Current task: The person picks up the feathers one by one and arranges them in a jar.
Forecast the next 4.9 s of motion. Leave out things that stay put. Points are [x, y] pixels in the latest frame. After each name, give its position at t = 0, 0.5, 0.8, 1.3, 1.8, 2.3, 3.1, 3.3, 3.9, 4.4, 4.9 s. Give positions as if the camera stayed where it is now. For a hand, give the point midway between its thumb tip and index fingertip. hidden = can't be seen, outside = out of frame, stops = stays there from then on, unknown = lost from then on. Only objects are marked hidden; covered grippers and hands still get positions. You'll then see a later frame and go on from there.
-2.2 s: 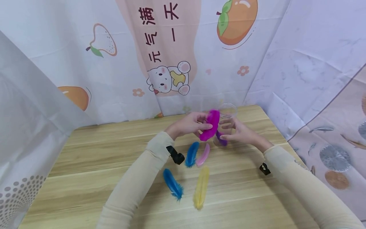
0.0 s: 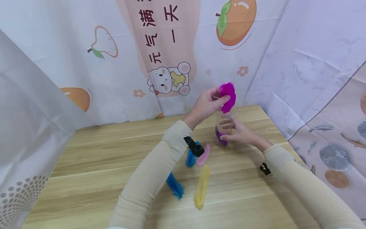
magenta feather: [229, 98] [233, 104] [232, 105] [231, 106] [229, 107] [226, 129] stops
left hand: [230, 95] [229, 97] [230, 96] [232, 93] [231, 96] [223, 98] [197, 129] [194, 139] [195, 144] [194, 147] [194, 149]

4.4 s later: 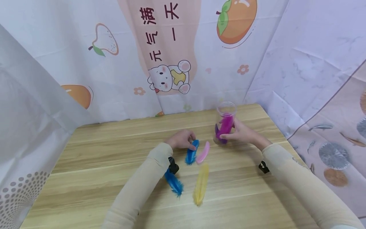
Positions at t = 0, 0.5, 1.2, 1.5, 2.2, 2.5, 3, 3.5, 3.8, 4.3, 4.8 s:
blue feather: [192, 152] [192, 153] [191, 153] [192, 153] [192, 152] [192, 152] [192, 152] [192, 151] [198, 145] [211, 133] [217, 119]
left hand: [194, 145] [194, 147] [194, 147] [195, 147] [194, 147] [194, 146] [194, 146] [196, 146] [201, 138] [213, 123] [220, 108]

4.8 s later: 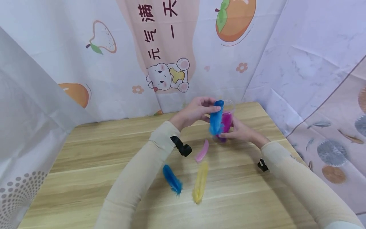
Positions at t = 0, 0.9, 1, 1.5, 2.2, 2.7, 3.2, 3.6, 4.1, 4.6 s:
blue feather: [216, 118] [221, 107] [222, 106] [222, 103] [221, 91] [226, 99] [219, 128] stops
left hand: [219, 107] [225, 96] [226, 95] [223, 90] [224, 79] [230, 86] [223, 86] [215, 98] [206, 132] [206, 146]

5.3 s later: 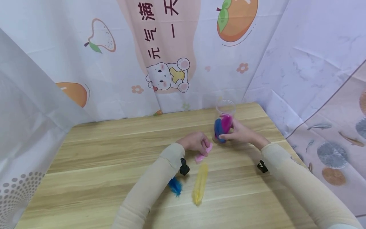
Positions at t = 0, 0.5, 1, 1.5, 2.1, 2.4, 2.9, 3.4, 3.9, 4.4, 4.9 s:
light pink feather: [205, 153] [205, 153] [206, 152] [206, 151] [207, 151] [207, 150] [208, 144] [209, 140] [210, 134] stops
left hand: [208, 152] [208, 154] [208, 153] [207, 154] [207, 154] [208, 152] [211, 142] [211, 138] [213, 133] stops

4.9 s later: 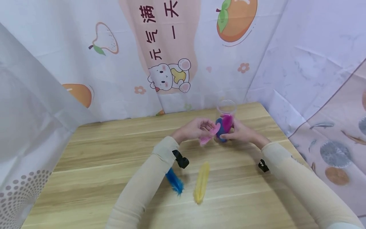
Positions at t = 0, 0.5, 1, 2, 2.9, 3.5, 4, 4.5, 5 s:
light pink feather: [211, 134] [210, 134] [211, 129] [222, 105] [221, 94] [222, 97] [224, 98] [223, 129] [223, 129]
left hand: [214, 132] [213, 131] [215, 126] [224, 100] [222, 87] [223, 91] [225, 92] [225, 93] [215, 102]

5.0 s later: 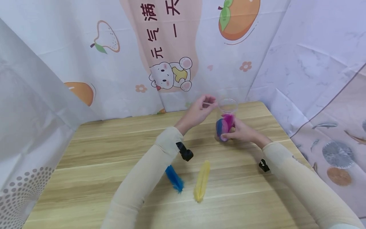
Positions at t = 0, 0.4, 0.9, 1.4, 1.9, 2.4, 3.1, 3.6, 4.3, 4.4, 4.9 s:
yellow feather: [202, 181] [202, 181] [202, 181] [202, 181] [202, 181] [202, 181] [202, 181] [205, 178] [209, 176] stops
left hand: [216, 101] [205, 129] [202, 173] [199, 180] [200, 180] [200, 180] [199, 180] [203, 177] [209, 174] stops

